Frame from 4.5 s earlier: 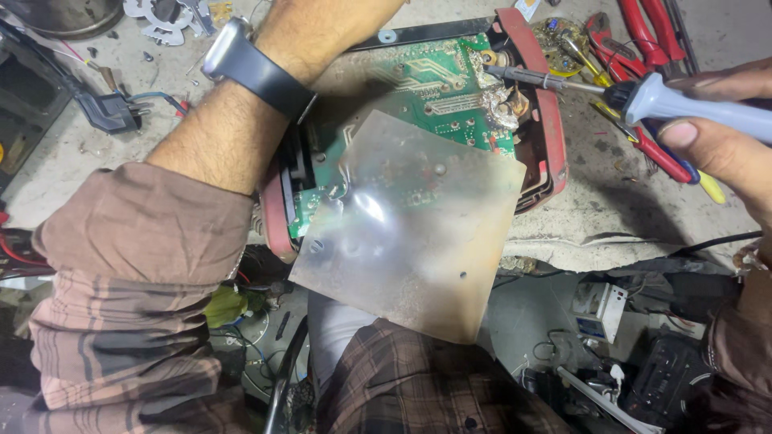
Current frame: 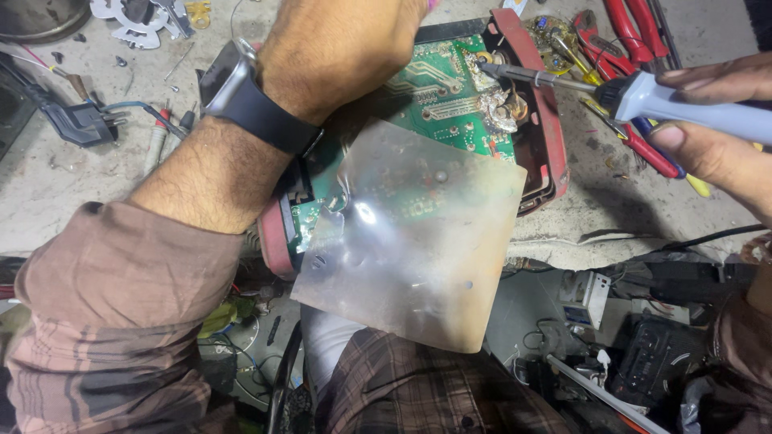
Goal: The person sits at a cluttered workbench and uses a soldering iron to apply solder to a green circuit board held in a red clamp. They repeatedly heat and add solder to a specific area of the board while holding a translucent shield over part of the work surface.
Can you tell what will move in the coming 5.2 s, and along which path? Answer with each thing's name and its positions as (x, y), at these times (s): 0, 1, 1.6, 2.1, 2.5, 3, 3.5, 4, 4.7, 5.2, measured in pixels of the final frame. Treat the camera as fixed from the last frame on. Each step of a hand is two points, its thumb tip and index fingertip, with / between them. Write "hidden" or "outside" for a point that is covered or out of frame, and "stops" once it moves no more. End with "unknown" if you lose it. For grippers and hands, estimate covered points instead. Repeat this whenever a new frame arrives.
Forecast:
right hand: (668, 140)/(689, 100) (672, 130)/(676, 91) (665, 135)/(660, 102) (670, 133)/(675, 91) (662, 135)/(665, 87) (666, 137)/(672, 92) (659, 127)/(687, 99) (652, 137)/(667, 89) (658, 136)/(670, 93) (658, 139)/(670, 99)

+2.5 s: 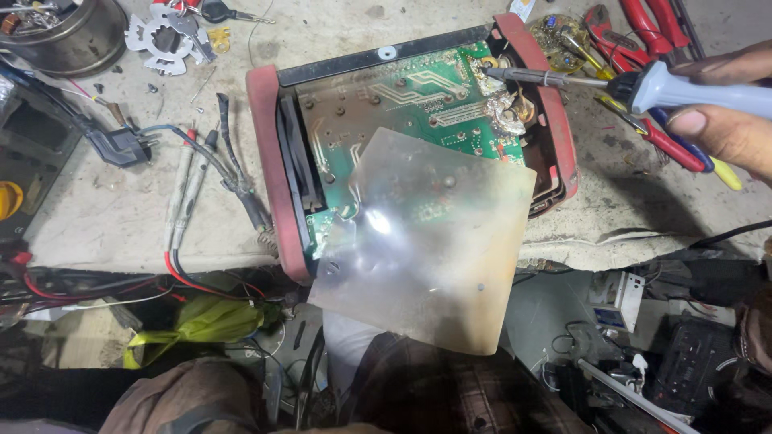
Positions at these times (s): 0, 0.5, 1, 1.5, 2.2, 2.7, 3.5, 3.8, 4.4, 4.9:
left hand: (410, 422)/(421, 418) outside (326, 410)/(317, 368) (366, 105)/(342, 109) (378, 89)/(360, 98) (376, 83)/(358, 94) (375, 79)/(353, 91) (377, 81)/(359, 91) (394, 93)/(373, 92) (408, 101)/(402, 83)
right hand: (688, 126)/(689, 76) (692, 128)/(696, 81) (681, 119)/(709, 89) (676, 130)/(689, 79) (682, 128)/(693, 82) (683, 131)/(694, 88) (689, 125)/(696, 82) (689, 124)/(695, 82) (692, 122)/(700, 84) (693, 129)/(701, 92)

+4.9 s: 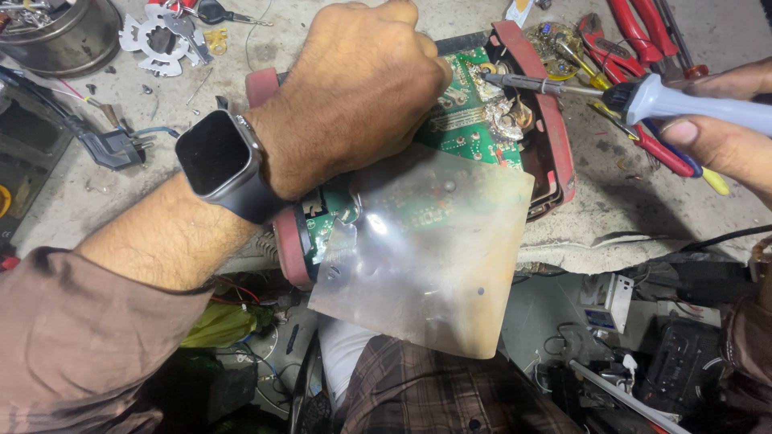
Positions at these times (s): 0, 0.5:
left hand: (409, 108)/(404, 91) (431, 89)/(426, 75)
right hand: (680, 137)/(687, 101) (670, 137)/(671, 101)

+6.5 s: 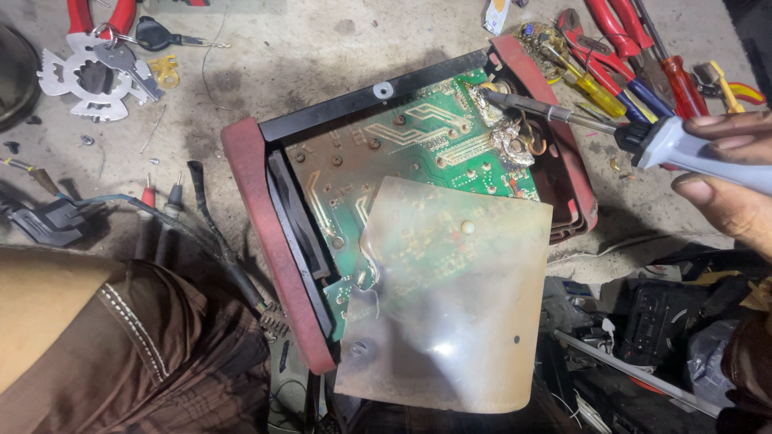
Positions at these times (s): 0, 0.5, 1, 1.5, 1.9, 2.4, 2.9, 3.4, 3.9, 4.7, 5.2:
soldering iron with pale blue handle: (663, 142) (667, 122) (651, 101) (647, 96) (645, 96) (640, 98) (625, 91) (621, 90) (632, 104) (626, 95) (625, 95)
right hand: (685, 189)/(697, 160) (689, 159)/(692, 130) (687, 133)/(690, 109) (695, 121)/(701, 91) (686, 123)/(680, 100) (688, 130)/(695, 101) (659, 126)/(648, 105) (645, 119)/(637, 116) (671, 138)/(676, 102) (663, 126)/(646, 106) (659, 129)/(649, 110)

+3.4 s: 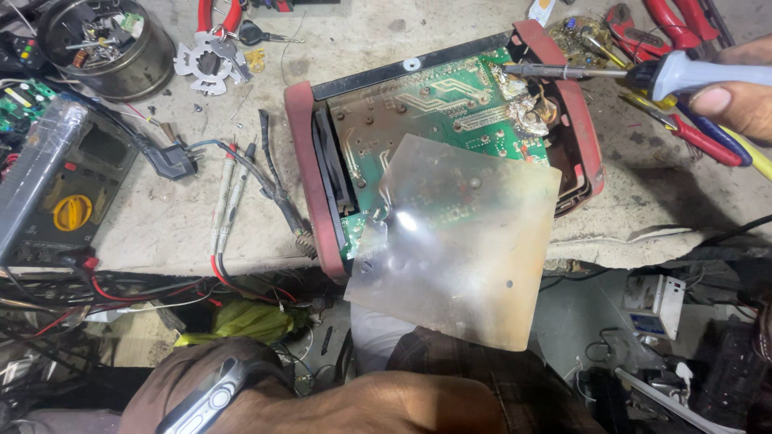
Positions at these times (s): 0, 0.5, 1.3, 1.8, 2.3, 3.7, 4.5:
left hand: outside (403, 344)/(380, 317) (424, 72)/(413, 71) (432, 68)/(419, 65) (442, 66)/(435, 61) (445, 73)/(434, 67) (454, 79)/(445, 72)
right hand: (692, 103)/(690, 105) (697, 112)/(710, 78) (716, 113)/(705, 95) (712, 116)/(707, 100) (711, 116)/(716, 101) (710, 114)/(711, 102) (707, 117)/(713, 108)

